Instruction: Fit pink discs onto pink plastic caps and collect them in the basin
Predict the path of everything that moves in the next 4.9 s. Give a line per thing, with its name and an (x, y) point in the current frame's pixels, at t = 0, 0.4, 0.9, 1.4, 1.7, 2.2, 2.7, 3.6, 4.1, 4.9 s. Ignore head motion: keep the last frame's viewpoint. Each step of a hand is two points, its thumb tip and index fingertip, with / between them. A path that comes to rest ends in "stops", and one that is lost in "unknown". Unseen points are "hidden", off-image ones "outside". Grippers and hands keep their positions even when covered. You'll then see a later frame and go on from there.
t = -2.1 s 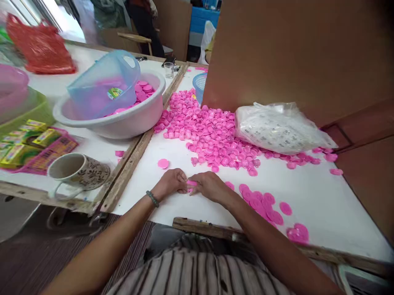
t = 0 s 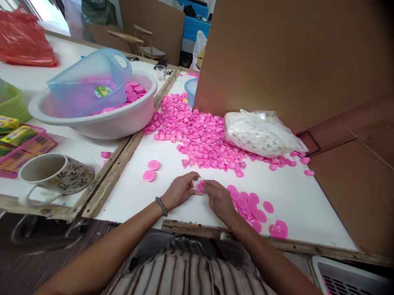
pink plastic disc: (201, 188) (188, 191) (187, 190) (188, 190) (189, 190) (161, 181) (152, 170) stops
pink plastic disc: hidden hidden hidden hidden hidden hidden (207, 190) (204, 188) (188, 196) (186, 191)
left hand: (202, 193)/(199, 180) (190, 190)/(182, 185) (191, 188)/(182, 184) (189, 190)/(183, 182) (190, 189)/(185, 182) (164, 183)/(161, 174) (193, 183)/(190, 177) (205, 193)/(205, 182) (192, 193)/(183, 186) (187, 196)/(183, 187)
right hand: (205, 189)/(198, 188) (189, 194)/(186, 188) (187, 193)/(188, 190) (186, 196)/(186, 195) (196, 191)/(194, 180) (189, 166)/(182, 167) (215, 172)/(211, 174) (208, 191)/(203, 192) (189, 198)/(184, 191) (185, 200)/(186, 196)

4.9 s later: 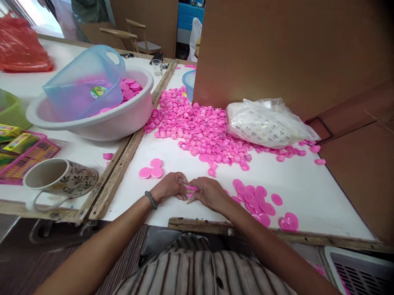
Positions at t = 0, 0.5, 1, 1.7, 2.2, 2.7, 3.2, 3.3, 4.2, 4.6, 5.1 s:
pink plastic disc: (191, 188) (190, 189) (179, 183) (163, 174) stops
pink plastic disc: hidden (239, 203) (239, 203) (200, 184) (200, 182) (196, 180) (197, 183) stops
left hand: (193, 193)/(188, 184) (192, 189)/(185, 183) (178, 177)/(172, 172) (203, 187)/(199, 177) (200, 185)/(199, 180) (196, 184)/(196, 174) (199, 187)/(195, 181) (198, 184)/(191, 182) (199, 187)/(190, 180) (194, 186)/(190, 180) (201, 185)/(193, 180)
right hand: (190, 197)/(192, 193) (206, 194)/(204, 184) (210, 175)/(210, 177) (210, 182)/(204, 181) (213, 179)/(210, 178) (202, 182)/(197, 186) (201, 178)/(197, 181) (201, 180)/(198, 174) (194, 190)/(197, 183) (192, 189)/(199, 191) (229, 200)/(225, 197)

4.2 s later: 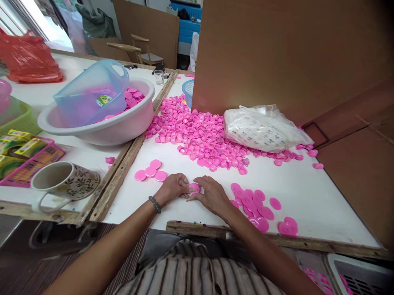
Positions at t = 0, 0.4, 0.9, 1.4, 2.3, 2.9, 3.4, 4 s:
pink plastic disc: (194, 188) (194, 188) (193, 187) (177, 177) (170, 165) stops
pink plastic disc: hidden hidden hidden (205, 192) (203, 189) (197, 185) (193, 183) (199, 187)
left hand: (196, 191)/(188, 184) (192, 190)/(188, 184) (198, 188)/(191, 183) (181, 176)/(179, 175) (205, 192)/(202, 185) (198, 189)/(195, 179) (195, 186)/(195, 176) (199, 186)/(193, 183)
right hand: (191, 193)/(194, 186) (190, 193)/(197, 194) (226, 204)/(222, 200) (213, 183)/(211, 183) (213, 188)/(211, 190) (205, 183)/(202, 188) (202, 186)/(198, 191) (199, 190)/(196, 183)

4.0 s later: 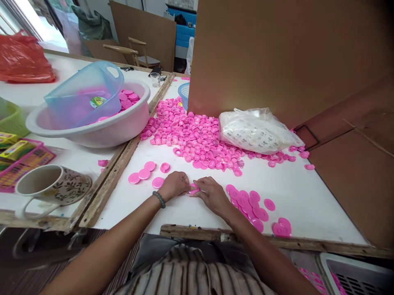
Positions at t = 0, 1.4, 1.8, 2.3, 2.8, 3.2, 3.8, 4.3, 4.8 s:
pink plastic disc: (194, 190) (198, 191) (196, 193) (182, 193) (169, 187) (158, 183) stops
pink plastic disc: hidden hidden hidden (226, 191) (202, 184) (203, 185) (194, 182) (194, 185) (190, 180)
pink plastic disc: hidden hidden hidden hidden hidden hidden hidden (205, 184) (208, 176)
left hand: (194, 189)/(188, 186) (199, 190)/(191, 186) (200, 195)/(192, 188) (178, 190)/(175, 188) (171, 183)/(173, 179) (205, 188)/(206, 181) (197, 185)/(194, 181) (197, 186)/(192, 180) (192, 181)/(189, 180)
right hand: (194, 193)/(191, 186) (197, 193)/(198, 192) (196, 195)/(193, 193) (225, 193)/(224, 186) (200, 172)/(200, 177) (215, 171)/(208, 169) (208, 181)/(200, 177) (209, 180)/(211, 184) unknown

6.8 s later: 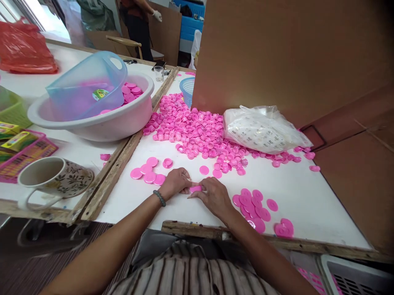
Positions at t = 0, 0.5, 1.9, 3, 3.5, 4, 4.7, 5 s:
pink plastic disc: (195, 189) (195, 192) (172, 173) stops
pink plastic disc: (217, 174) (217, 174) (217, 174) (205, 193) (203, 192) (205, 192) (200, 194) (169, 164)
left hand: (198, 185)/(190, 180) (197, 194)/(189, 186) (205, 184)/(204, 179) (202, 190)/(200, 187) (201, 190)/(196, 184) (201, 196)/(195, 187) (201, 189)/(195, 185) (174, 163)/(168, 161)
right hand: (195, 193)/(200, 190) (197, 193)/(195, 192) (221, 173)/(217, 177) (210, 186)/(205, 187) (201, 196)/(200, 192) (199, 199)/(199, 191) (208, 189)/(206, 186) (226, 170)/(227, 172)

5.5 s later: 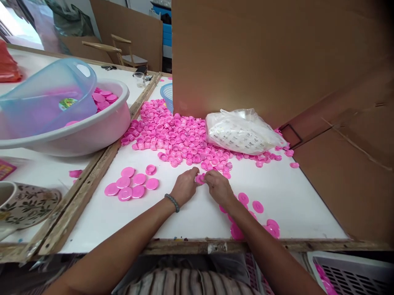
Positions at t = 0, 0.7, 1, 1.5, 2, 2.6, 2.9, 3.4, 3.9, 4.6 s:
pink plastic disc: (200, 179) (199, 180) (200, 184) (187, 199) (186, 199) (185, 195) (185, 203) (184, 204) (184, 206) (158, 188)
left hand: (199, 182)/(200, 176) (199, 182)/(199, 176) (199, 187)/(196, 180) (190, 197)/(181, 191) (189, 197)/(180, 190) (189, 203)/(181, 193) (189, 201)/(180, 194) (189, 201)/(180, 195) (185, 204)/(181, 196) (190, 184)/(188, 180)
right hand: (208, 178)/(204, 185) (209, 182)/(203, 186) (202, 182)/(201, 189) (187, 201)/(186, 199) (184, 205)/(187, 196) (188, 201)/(185, 197) (188, 200)/(188, 200) (185, 204)/(191, 200) (186, 205)/(184, 205) (206, 170)/(209, 175)

